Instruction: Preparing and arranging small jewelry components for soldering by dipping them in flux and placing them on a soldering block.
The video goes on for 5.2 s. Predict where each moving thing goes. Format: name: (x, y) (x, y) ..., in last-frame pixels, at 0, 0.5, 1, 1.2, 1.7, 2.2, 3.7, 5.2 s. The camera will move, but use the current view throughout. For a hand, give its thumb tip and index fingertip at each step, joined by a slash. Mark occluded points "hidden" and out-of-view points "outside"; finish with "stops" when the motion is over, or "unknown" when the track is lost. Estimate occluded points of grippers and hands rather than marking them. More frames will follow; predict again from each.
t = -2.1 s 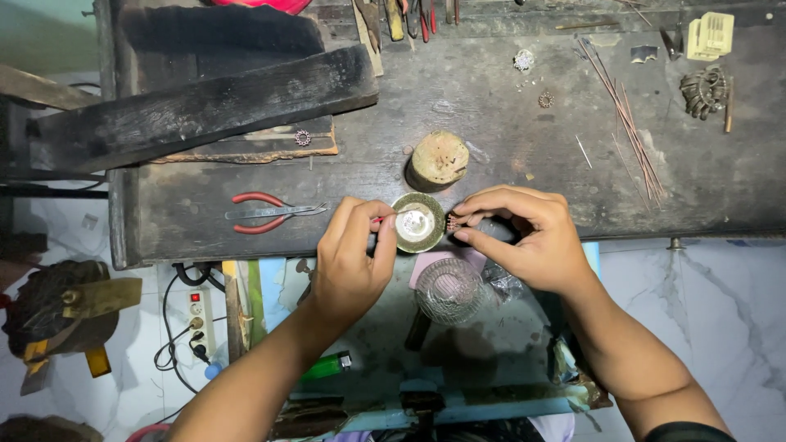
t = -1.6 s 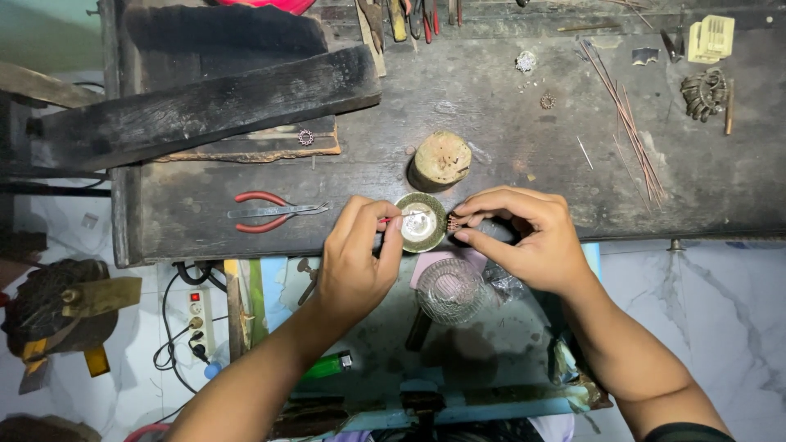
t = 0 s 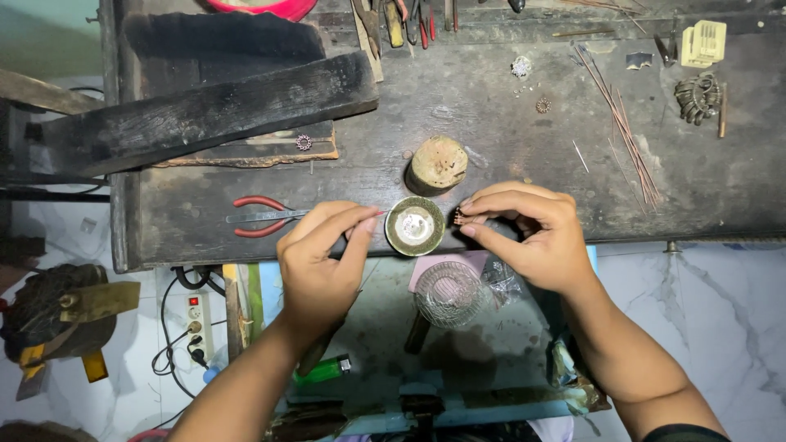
small copper crown-shaped jewelry setting: (459, 217) (459, 218) (458, 216) (458, 216) (455, 219) (452, 226) stops
thin red-handled pick: (378, 216) (385, 221) (387, 223) (391, 224) (391, 225) (393, 230) (404, 233) (385, 222)
left hand: (371, 215)/(380, 213) (379, 223)/(384, 224) (384, 224)/(389, 227) (387, 226)/(392, 228) (386, 226)/(390, 229) (387, 227)/(392, 230) (397, 229)/(400, 229) (379, 223)/(384, 222)
right hand: (462, 223)/(467, 213) (462, 224)/(467, 214) (462, 224)/(467, 210) (460, 224)/(465, 212) (459, 226)/(463, 213) (454, 230)/(457, 218) (452, 238)/(452, 227) (455, 236)/(455, 219)

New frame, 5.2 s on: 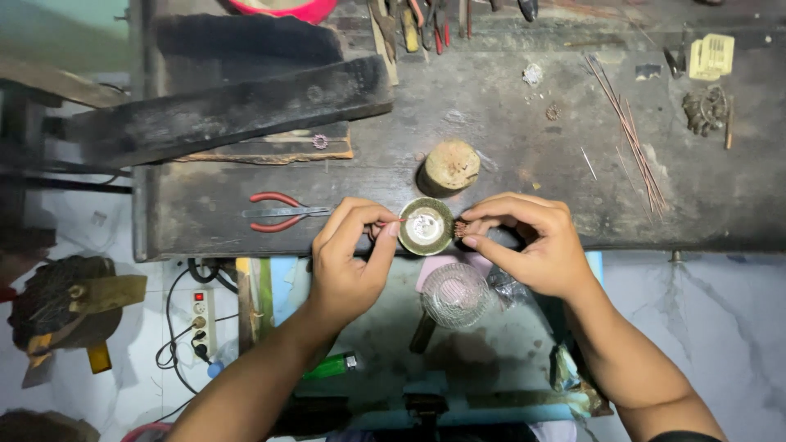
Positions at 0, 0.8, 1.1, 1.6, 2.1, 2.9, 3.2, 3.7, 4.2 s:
small green bowl with white inside: (425, 226) (425, 226) (425, 226) (425, 226) (419, 222) (395, 192) (410, 219) (427, 228) (427, 228)
small copper crown-shaped jewelry setting: (461, 230) (466, 224) (472, 221) (474, 220) (477, 215) (473, 220) stops
left hand: (393, 222)/(397, 221) (380, 226)/(379, 224) (365, 223)/(357, 227) (401, 238)/(383, 198) (433, 244)/(403, 192) (408, 219)/(376, 168) (422, 244)/(392, 196) (377, 229)/(395, 224) (392, 228)/(400, 229)
right hand: (465, 236)/(466, 221) (473, 236)/(472, 214) (479, 236)/(480, 210) (480, 230)/(484, 209) (481, 224)/(486, 205) (477, 230)/(483, 213) (477, 228)/(481, 213) stops

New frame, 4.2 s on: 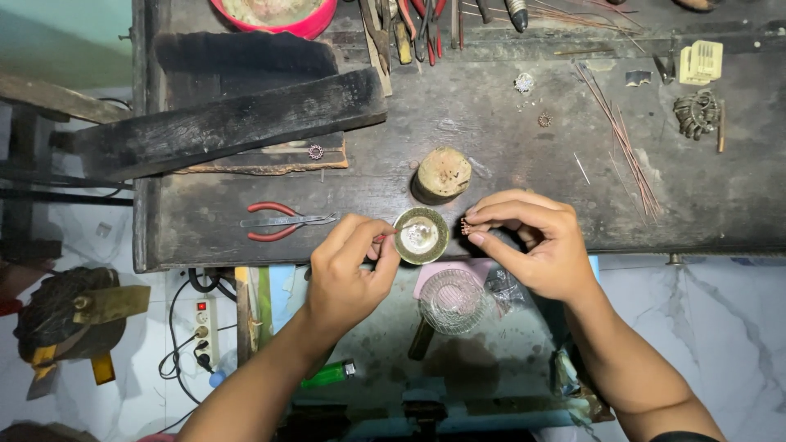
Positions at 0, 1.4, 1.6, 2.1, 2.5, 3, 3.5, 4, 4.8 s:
small copper crown-shaped jewelry setting: (467, 227) (464, 229) (462, 230) (456, 240) stops
thin red-handled pick: (395, 233) (404, 233) (404, 237) (410, 238) stops
left hand: (387, 235)/(394, 235) (395, 235)/(399, 237) (395, 238)/(402, 239) (401, 239)/(406, 237) (404, 239)/(408, 236) stops
right hand: (468, 232)/(471, 223) (468, 235)/(470, 225) (467, 239)/(467, 225) (460, 242)/(459, 232) stops

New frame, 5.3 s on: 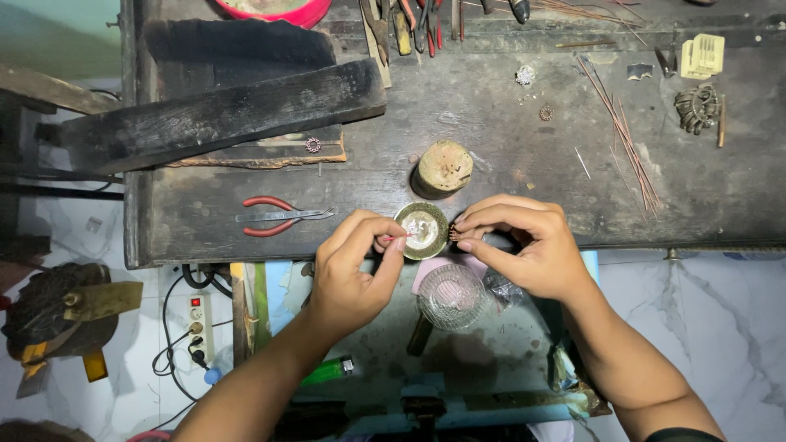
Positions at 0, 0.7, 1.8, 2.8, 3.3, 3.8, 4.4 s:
thin red-handled pick: (405, 236) (398, 225) (414, 238) (411, 238) (392, 225) (397, 225) (400, 227)
left hand: (399, 236)/(404, 235) (394, 229)/(398, 228) (407, 237)/(411, 234) (404, 236)/(407, 235) (387, 225)/(391, 226) (395, 227)/(400, 228) (395, 230)/(399, 230)

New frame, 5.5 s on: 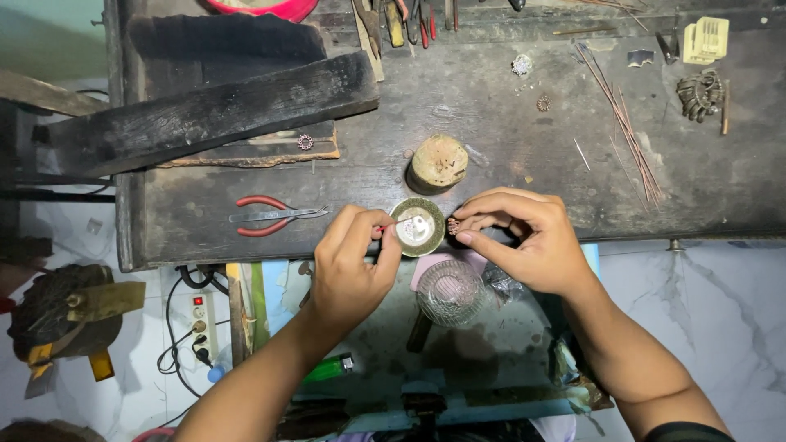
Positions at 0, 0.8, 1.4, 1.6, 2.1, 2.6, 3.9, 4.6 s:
thin red-handled pick: (394, 223) (404, 233) (408, 234) (408, 235) (407, 234) (408, 236) (396, 227) (408, 237)
left hand: (389, 225)/(393, 226) (397, 231)/(401, 233) (402, 233)/(406, 233) (402, 233)/(406, 233) (401, 233)/(405, 233) (400, 234)/(405, 233) (390, 229)/(394, 231) (402, 236)/(407, 236)

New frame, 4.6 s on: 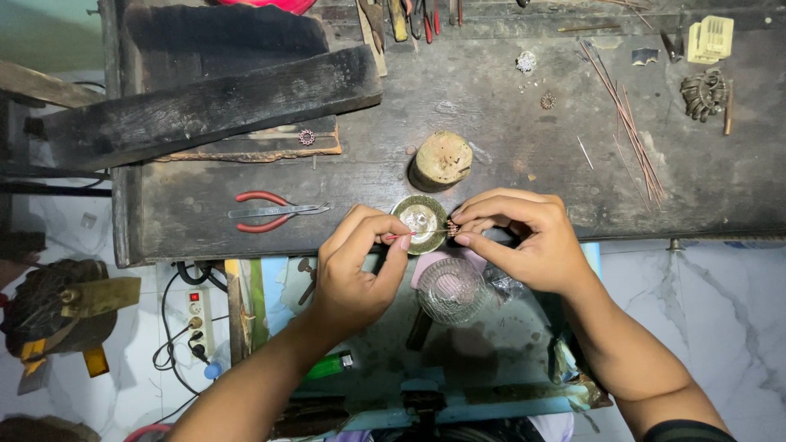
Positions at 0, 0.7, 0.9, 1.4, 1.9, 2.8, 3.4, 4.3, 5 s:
small green bowl with white inside: (419, 223) (419, 223) (419, 223) (419, 223) (419, 223) (384, 187) (384, 191) (385, 190) (413, 223)
small copper crown-shaped jewelry setting: (452, 227) (452, 227) (451, 226) (465, 211) (468, 208) (483, 197) (478, 203) (478, 203) (475, 210)
thin red-handled pick: (411, 235) (414, 236) (412, 236) (397, 225) (367, 206) hidden hidden hidden hidden
left hand: (405, 233)/(410, 233) (408, 234)/(410, 233) (407, 233)/(410, 233) (390, 227)/(396, 229) (354, 220)/(357, 220) (403, 207)/(354, 153) (405, 208)/(357, 156) (409, 207)/(362, 159) (423, 243)/(393, 197)
right hand: (458, 231)/(458, 223) (458, 232)/(461, 226) (457, 233)/(459, 225) (467, 221)/(471, 212) (474, 215)/(477, 202) (489, 205)/(491, 187) (484, 211)/(486, 193) (485, 211)/(488, 195) (480, 216)/(483, 202)

